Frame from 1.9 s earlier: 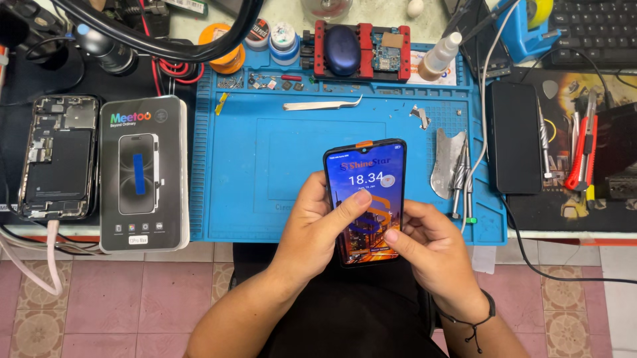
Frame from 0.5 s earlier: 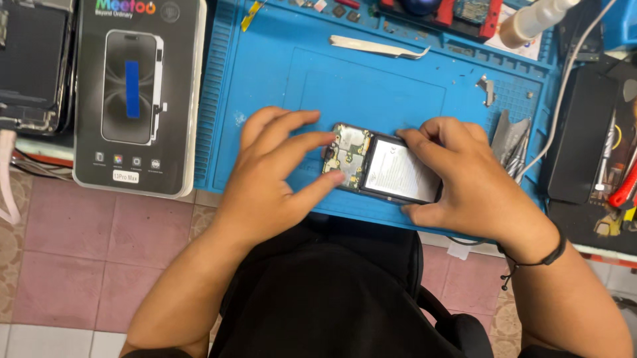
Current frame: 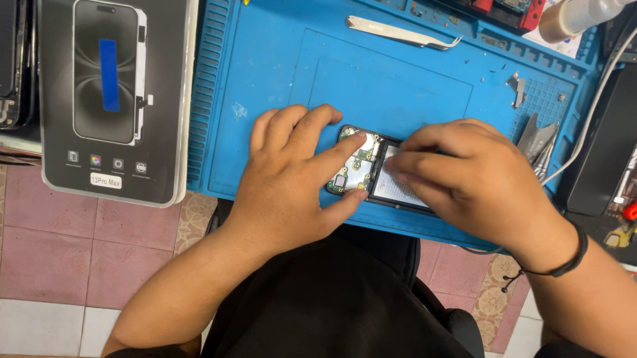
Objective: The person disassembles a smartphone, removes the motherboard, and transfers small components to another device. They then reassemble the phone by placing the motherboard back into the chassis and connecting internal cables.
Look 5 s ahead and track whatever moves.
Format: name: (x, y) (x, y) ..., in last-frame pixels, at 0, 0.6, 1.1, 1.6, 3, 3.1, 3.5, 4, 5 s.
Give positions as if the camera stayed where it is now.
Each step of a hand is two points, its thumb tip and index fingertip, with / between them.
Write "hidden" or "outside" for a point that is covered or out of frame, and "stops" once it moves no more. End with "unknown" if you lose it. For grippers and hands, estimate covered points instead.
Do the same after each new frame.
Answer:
left hand: (361, 196)/(362, 141) (371, 233)/(358, 139) (369, 223)/(342, 119) (364, 220)/(337, 110) (363, 214)/(337, 114) (365, 215)/(339, 116) (365, 214)/(340, 121) (365, 212)/(338, 121) (370, 213)/(343, 124)
right hand: (401, 183)/(393, 165) (393, 173)/(371, 161) (390, 170)/(364, 164) (381, 168)/(373, 156) (400, 147)/(389, 128) (396, 155)/(385, 138) (386, 157)/(376, 144) (375, 154)/(367, 149) (397, 156)/(389, 136)

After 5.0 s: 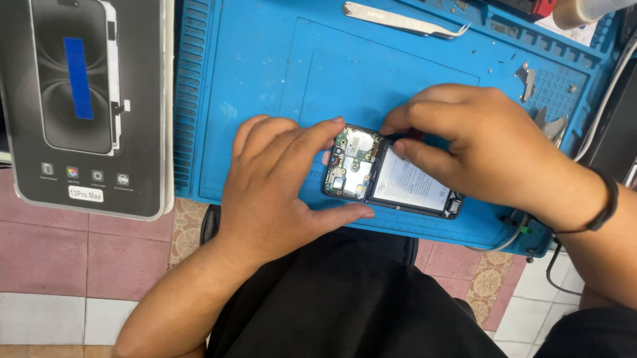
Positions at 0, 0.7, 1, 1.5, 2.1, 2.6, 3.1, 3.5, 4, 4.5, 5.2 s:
green phone motherboard: (352, 163) (352, 163) (352, 163) (350, 165) (351, 165) (353, 166) (350, 168) (350, 169) (359, 171) (371, 172) (400, 174)
left hand: (370, 216)/(341, 122) (371, 214)/(341, 121) (364, 219)/(340, 114) (361, 207)/(340, 109) (360, 209)/(335, 104) (355, 198)/(327, 101) (344, 196)/(331, 107) (344, 194)/(305, 105) (356, 204)/(332, 117) (359, 212)/(347, 132) (396, 225)/(398, 120)
right hand: (399, 154)/(391, 132) (382, 153)/(368, 129) (371, 157)/(356, 126) (370, 155)/(360, 136) (359, 190)/(344, 156) (338, 193)/(348, 154) (335, 199)/(342, 155) (324, 195)/(348, 156) (352, 180)/(346, 140) (380, 149)/(372, 151) (433, 169)/(442, 126)

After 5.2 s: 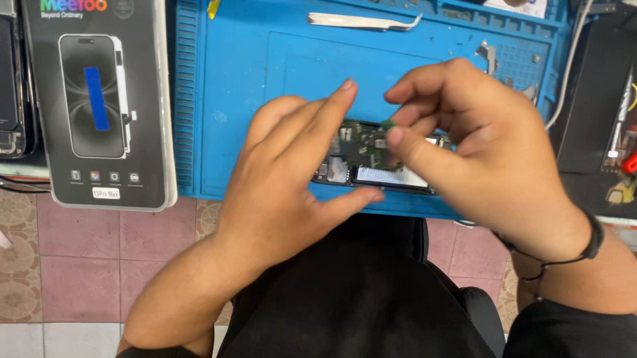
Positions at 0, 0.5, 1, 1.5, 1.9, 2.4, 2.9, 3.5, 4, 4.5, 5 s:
green phone motherboard: (362, 145) (315, 171) (339, 197) (366, 193) (393, 206) (396, 207) (448, 204) (418, 200) (417, 194) (406, 201) (402, 203)
left hand: (370, 196)/(348, 95) (321, 222)/(305, 154) (336, 253)/(344, 181) (362, 240)/(372, 159) (383, 254)/(395, 191) (386, 254)/(397, 190) (436, 248)/(439, 177) (410, 244)/(406, 174) (408, 237)/(401, 171) (394, 243)/(390, 180) (389, 240)/(386, 181)
right hand: (392, 139)/(394, 100) (388, 198)/(382, 129) (366, 232)/(371, 154) (382, 224)/(407, 149) (406, 241)/(440, 166) (409, 243)/(443, 166) (456, 244)/(506, 171) (431, 237)/(472, 162) (426, 234)/(465, 155) (417, 235)/(457, 162) (412, 234)/(454, 166)

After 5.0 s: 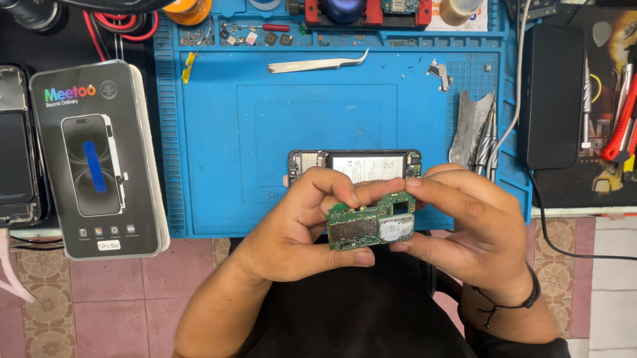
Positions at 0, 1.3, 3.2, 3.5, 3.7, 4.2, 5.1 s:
green phone motherboard: (371, 221) (239, 175) (281, 172) (277, 173) (256, 182) (249, 165) (268, 182)
left hand: (365, 257)/(351, 203) (247, 200)/(218, 157) (290, 205)/(259, 155) (288, 204)/(259, 154) (266, 208)/(237, 157) (268, 170)/(245, 120) (276, 210)/(249, 159)
right hand: (389, 249)/(411, 181) (433, 213)/(445, 222) unknown

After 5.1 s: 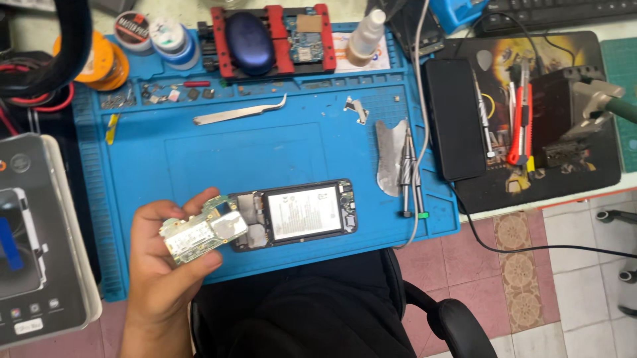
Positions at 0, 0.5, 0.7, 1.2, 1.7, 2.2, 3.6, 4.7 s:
green phone motherboard: (203, 232) (230, 262) (241, 270) (234, 244) (228, 232) (230, 232) (224, 226) (248, 241)
white plastic tray with a phone screen: hidden hidden (306, 139) (207, 136) (189, 139) stops
small black camera module: hidden hidden hidden hidden hidden hidden (215, 157) (323, 212)
left hand: (214, 259)/(180, 212) (231, 295)/(214, 237) (241, 305)/(231, 245) (239, 278)/(219, 224) (236, 264)/(212, 213) (235, 265)/(214, 213) (233, 258)/(206, 205) (262, 282)/(248, 206)

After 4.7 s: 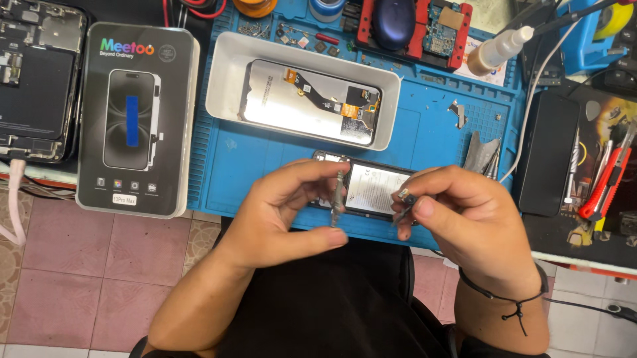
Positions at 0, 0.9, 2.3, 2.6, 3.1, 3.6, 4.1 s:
green phone motherboard: (337, 199) (358, 206) (344, 183) (341, 183) (347, 187) (358, 200) (355, 195)
small black camera module: (406, 198) (439, 202) (364, 195) (362, 196) (364, 198) hidden hidden
left hand: (339, 239)/(347, 167) (357, 238)/(349, 148) (349, 218)/(355, 164) (349, 218)/(353, 163) (354, 222)/(356, 165) (358, 229)/(363, 174) (357, 227)/(352, 161)
right hand: (422, 205)/(409, 195) (451, 208)/(443, 204) (368, 200)/(367, 184) (370, 200)/(367, 184) (369, 208)/(375, 189) (375, 209)/(405, 166) (379, 209)/(409, 162)

